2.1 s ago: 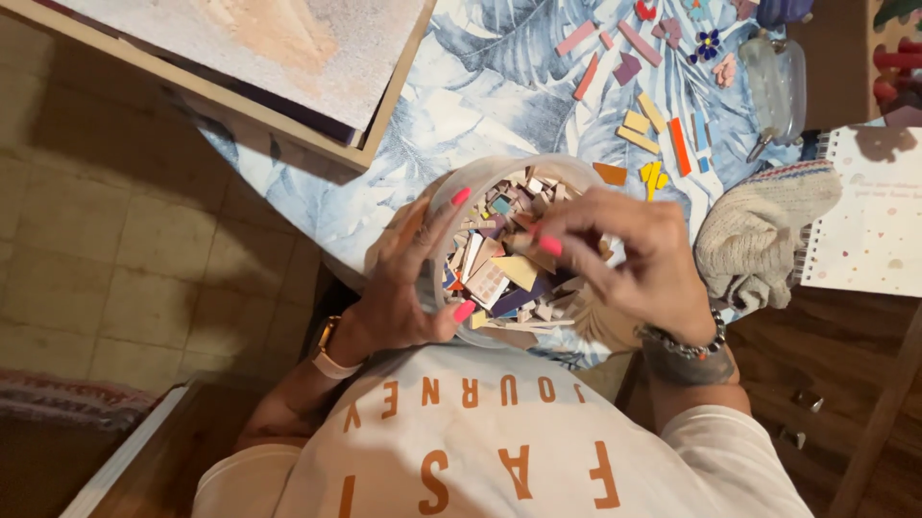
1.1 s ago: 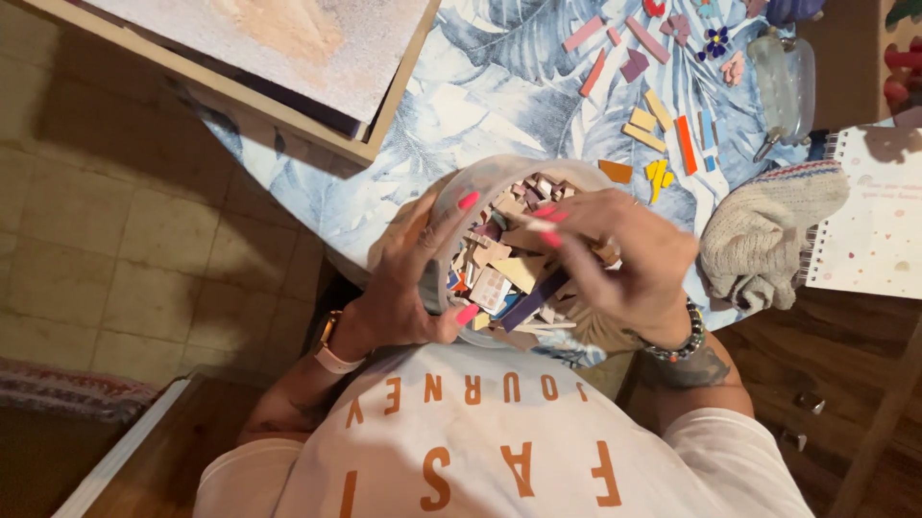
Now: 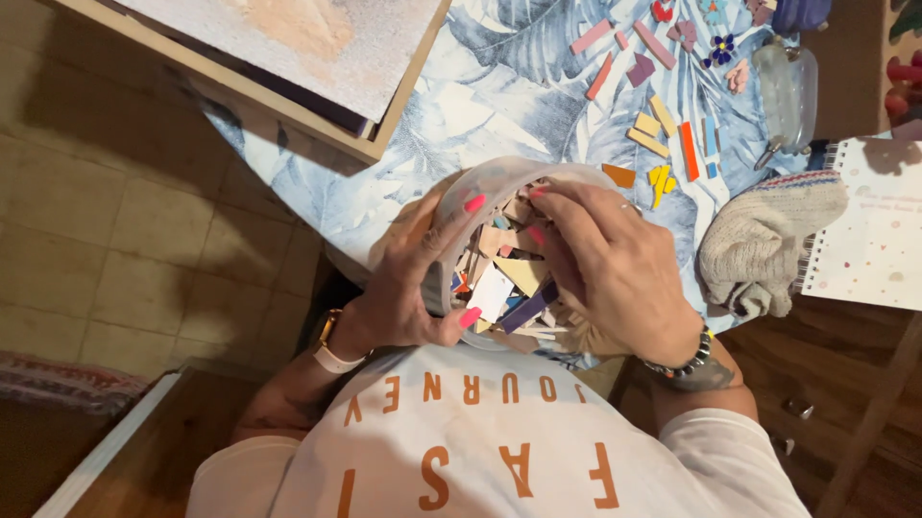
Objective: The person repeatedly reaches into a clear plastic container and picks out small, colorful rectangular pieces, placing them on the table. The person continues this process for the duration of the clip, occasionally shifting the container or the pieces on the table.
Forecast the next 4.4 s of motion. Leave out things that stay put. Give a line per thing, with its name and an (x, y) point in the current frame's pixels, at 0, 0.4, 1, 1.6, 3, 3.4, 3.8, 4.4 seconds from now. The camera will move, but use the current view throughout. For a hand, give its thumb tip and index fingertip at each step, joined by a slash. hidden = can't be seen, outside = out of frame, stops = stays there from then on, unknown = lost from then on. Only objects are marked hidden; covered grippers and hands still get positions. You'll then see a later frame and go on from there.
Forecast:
clear plastic container of tile pieces: (521, 255) (526, 255) (547, 260) (559, 262) (570, 280) stops
left hand: (473, 324)/(479, 198) (474, 324)/(481, 196) (504, 344)/(478, 217) (493, 293)/(500, 196) (506, 318)/(505, 189) (500, 318)/(498, 191) (503, 322)/(499, 191) (508, 328)/(505, 195)
right hand: (547, 225)/(535, 198) (601, 237)/(594, 210) (661, 211)/(625, 199) (643, 200)/(627, 152) (499, 280)/(503, 228) (505, 287)/(506, 240) (503, 298)/(497, 245) (501, 294)/(508, 251)

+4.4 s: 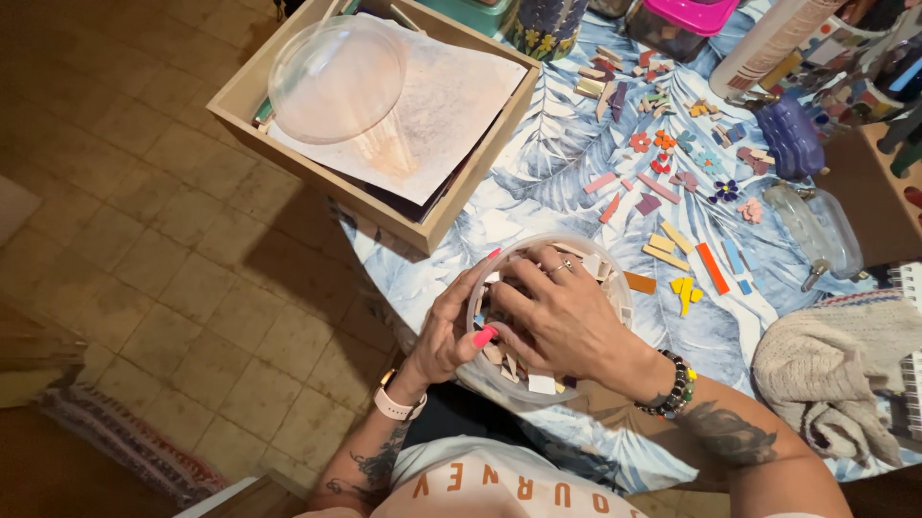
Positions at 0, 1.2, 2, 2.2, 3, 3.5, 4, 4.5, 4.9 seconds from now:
right hand: (489, 324)/(496, 291) (496, 323)/(500, 297) (503, 330)/(512, 308) (508, 336)/(513, 320) (548, 350)/(518, 309) (555, 322)/(537, 287) (536, 294)/(527, 270) (546, 298)/(537, 270) (532, 272)/(533, 261)

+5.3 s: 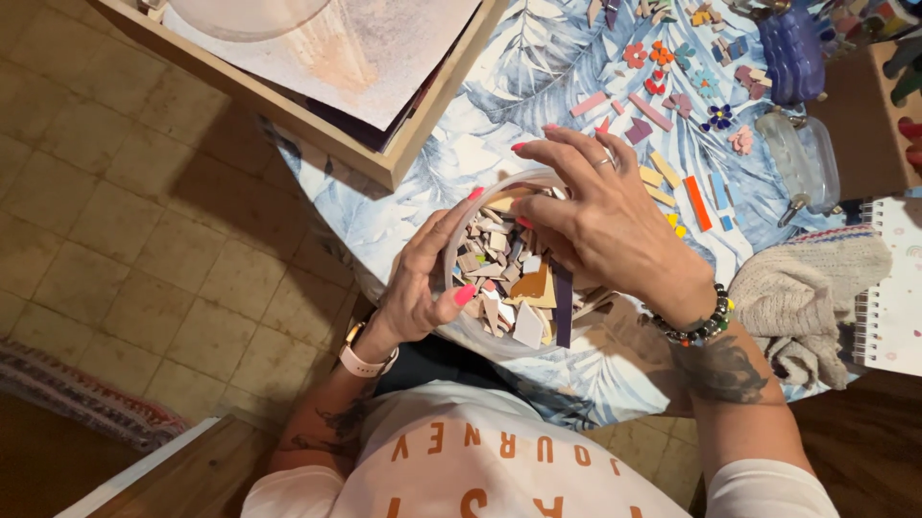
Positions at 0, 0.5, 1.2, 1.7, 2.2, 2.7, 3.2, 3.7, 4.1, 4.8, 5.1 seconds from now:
right hand: (529, 224)/(521, 213) (598, 194)/(594, 175) (629, 219)/(623, 225) (625, 248)/(598, 219) (606, 182)/(580, 158) (590, 181)/(575, 151) (505, 258)/(496, 215) (514, 331)/(482, 286) (526, 237)/(524, 191) (515, 215)/(502, 192) (508, 219)/(507, 210)

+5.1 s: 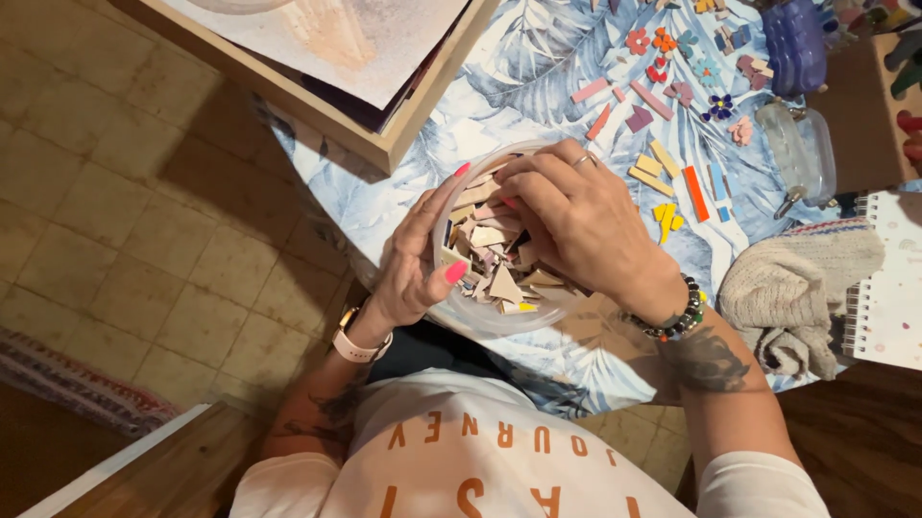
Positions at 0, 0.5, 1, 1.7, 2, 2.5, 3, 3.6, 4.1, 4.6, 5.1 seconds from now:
clear plastic container of tile pieces: (517, 239) (516, 236) (522, 235) (520, 239) (523, 242) (524, 243) (525, 242) (524, 243) (519, 243) (517, 235) (505, 194)
pointed beige tile shard: hidden hidden hidden hidden hidden hidden (531, 147) (567, 154) hidden hidden hidden
left hand: (461, 262)/(462, 174) (462, 259)/(462, 172) (460, 261)/(463, 172) (455, 276)/(459, 172) (458, 273)/(461, 170) (455, 274)/(456, 170) (457, 273)/(458, 170) (457, 274)/(456, 168) (454, 276)/(453, 169) (449, 268)/(450, 165) (459, 223)/(458, 147)
right hand: (509, 199)/(508, 190) (507, 203)/(490, 186) (511, 201)/(506, 181) (544, 155)/(530, 156) (536, 220)/(513, 195) (542, 195)/(516, 188) (568, 148)/(557, 128) (592, 137)/(592, 104) (530, 203)/(521, 196) (490, 226)/(479, 180) (481, 219)/(456, 171)

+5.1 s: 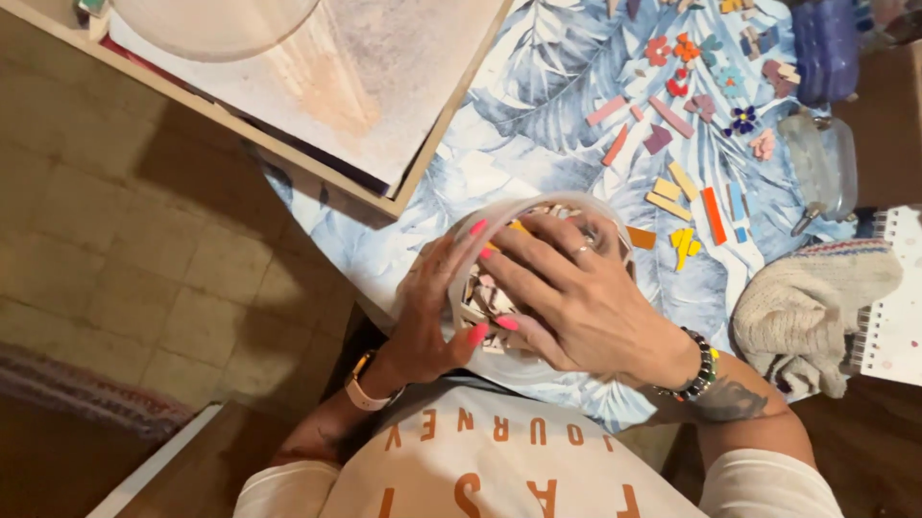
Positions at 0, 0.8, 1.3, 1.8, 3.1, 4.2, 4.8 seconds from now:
left hand: (490, 322)/(482, 227) (467, 313)/(469, 220) (484, 322)/(481, 216) (489, 323)/(476, 221) (486, 338)/(465, 226) (487, 343)/(476, 235) (462, 338)/(463, 291)
right hand: (511, 310)/(481, 255) (513, 340)/(503, 300) (481, 370)/(475, 323) (545, 412)/(541, 314) (543, 327)/(570, 237) (645, 338)/(633, 267) (609, 342)/(594, 278)

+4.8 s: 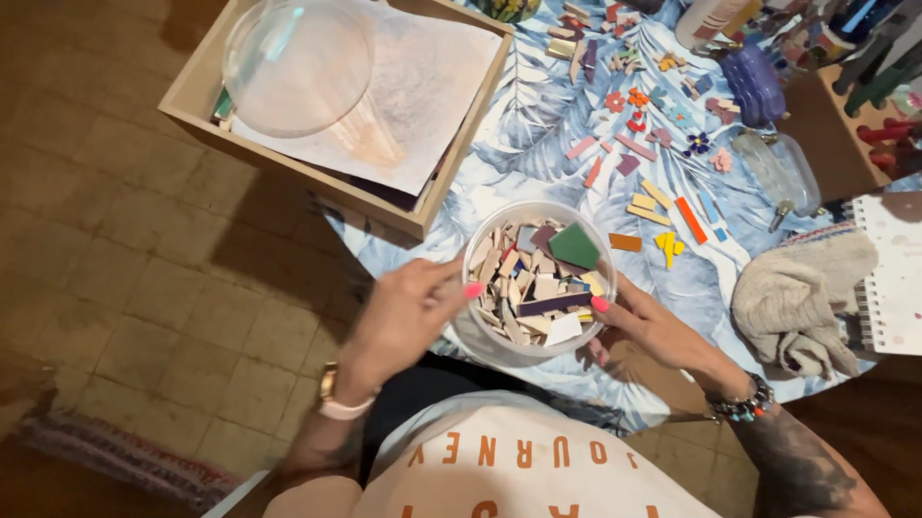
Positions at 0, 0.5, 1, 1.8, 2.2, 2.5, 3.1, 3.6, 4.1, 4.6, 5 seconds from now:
round translucent plastic lid: (298, 63) (306, 58) (315, 66) (615, 280) (629, 288) (727, 363) (753, 336) (760, 319) (766, 323) stops
left hand: (471, 299)/(470, 266) (330, 123)/(312, 111) (301, 74)/(289, 71) (547, 343)/(530, 349) (578, 371)/(568, 368) (656, 426)/(661, 422) (557, 359)/(588, 291) (531, 344)/(531, 272) (542, 296)/(550, 278) (550, 271)/(557, 262) (536, 281)/(543, 281)
right hand: (594, 305)/(581, 264) (629, 283)/(612, 249) (676, 294)/(660, 251) (686, 298)/(679, 262) (679, 284)/(650, 255) (661, 283)/(651, 278) (691, 298)/(692, 292) (678, 280)/(694, 290) (676, 282)/(695, 307) (683, 290)/(692, 291) (684, 292)/(691, 291)

